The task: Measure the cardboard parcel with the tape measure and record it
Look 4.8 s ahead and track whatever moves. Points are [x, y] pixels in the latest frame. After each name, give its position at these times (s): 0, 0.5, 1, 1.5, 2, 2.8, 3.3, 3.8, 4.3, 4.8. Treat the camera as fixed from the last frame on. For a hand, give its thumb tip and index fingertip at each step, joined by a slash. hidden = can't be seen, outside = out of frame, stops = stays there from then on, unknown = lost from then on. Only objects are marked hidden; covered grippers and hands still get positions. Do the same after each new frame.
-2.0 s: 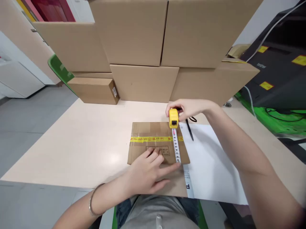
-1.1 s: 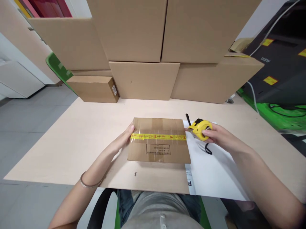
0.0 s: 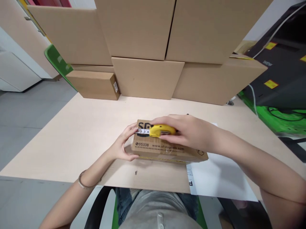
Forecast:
cardboard parcel with yellow tape: [167, 142] [168, 140] [168, 140] [168, 141] [158, 143] [160, 140] stops
yellow tape measure: [162, 130] [220, 135] [225, 132] [142, 119] [162, 140] [166, 136] stops
black pen: [197, 124] [197, 124] [197, 124] [197, 124] [197, 124] [197, 113] [203, 120] stops
left hand: [138, 159]/[137, 129] [137, 156]/[138, 130] [137, 157]/[138, 130] [138, 158]/[129, 120] [138, 127]/[139, 126] [139, 126]/[139, 123] unknown
right hand: [161, 136]/[148, 126] [221, 143]/[211, 130] [225, 138]/[213, 126] [144, 122]/[131, 115] [160, 136]/[157, 134] [191, 116]/[192, 124] [181, 125]/[187, 126] stops

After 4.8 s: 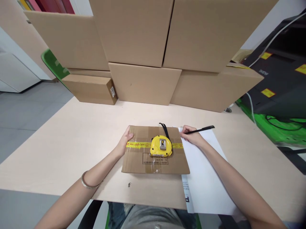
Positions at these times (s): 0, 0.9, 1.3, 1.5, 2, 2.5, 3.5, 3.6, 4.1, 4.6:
yellow tape measure: [161, 146] [161, 146] [161, 146] [161, 146] [161, 146] [162, 154] [165, 139] [181, 139] [198, 139] [196, 139]
black pen: [199, 130] [198, 130] [198, 130] [193, 120] [189, 131] [190, 139] stops
left hand: [134, 133]/[138, 127] [134, 133]/[138, 128] [135, 132]/[137, 130] [135, 133]/[138, 130] [134, 134]/[135, 119] [128, 132]/[139, 132] [130, 138]/[138, 132] stops
right hand: [179, 133]/[185, 134] [179, 134]/[185, 135] [178, 134]/[185, 134] [182, 129]/[190, 135] [189, 136]/[198, 144] [160, 164]/[159, 146] [161, 147]/[160, 138] [172, 146]/[170, 138] [195, 146]/[193, 139] [196, 146]/[192, 141]

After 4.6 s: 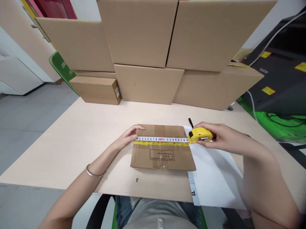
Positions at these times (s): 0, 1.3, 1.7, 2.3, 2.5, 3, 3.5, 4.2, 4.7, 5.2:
yellow tape measure: [200, 135] [191, 161] [185, 149] [176, 116] [177, 116] [187, 150] [201, 134] [219, 128] [143, 133] [142, 134]
left hand: [138, 136]/[143, 130] [167, 175]/[172, 152] [176, 183]/[181, 163] [177, 183]/[186, 167] [176, 182]/[186, 167] [177, 188]/[181, 164] [131, 127]/[134, 125] [141, 161]/[138, 132] [141, 162]/[125, 127] [140, 162]/[125, 126]
right hand: [200, 142]/[196, 137] [195, 166]/[185, 162] [190, 151]/[179, 150] [172, 114]/[166, 111] [176, 120]/[168, 114] [197, 154]/[182, 150] [199, 140]/[197, 137] [213, 133]/[211, 124] [142, 140]/[133, 131] [140, 142]/[131, 132]

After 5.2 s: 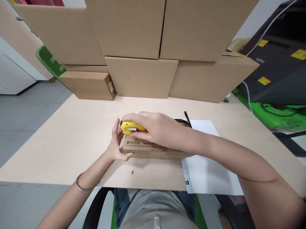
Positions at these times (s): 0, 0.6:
yellow tape measure: [132, 127] [210, 130]
left hand: [134, 155]/[117, 120] [133, 154]/[131, 129]
right hand: [130, 135]/[122, 125] [209, 137]/[204, 124]

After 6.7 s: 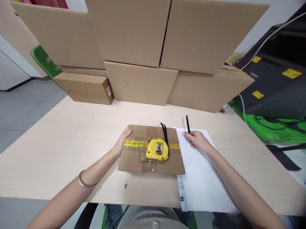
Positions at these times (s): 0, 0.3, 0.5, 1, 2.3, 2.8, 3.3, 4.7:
yellow tape measure: [157, 149] [157, 149] [157, 149] [157, 148] [159, 136] [140, 133] [142, 137] [134, 133]
black pen: [188, 126] [189, 133] [189, 136] [186, 132] stops
right hand: [183, 132]/[191, 140] [187, 137]/[193, 147] [188, 135]/[194, 145] [155, 158]/[153, 142] [154, 142]/[157, 135] [135, 142]/[133, 129] [139, 144]/[141, 136] [130, 141]/[131, 134]

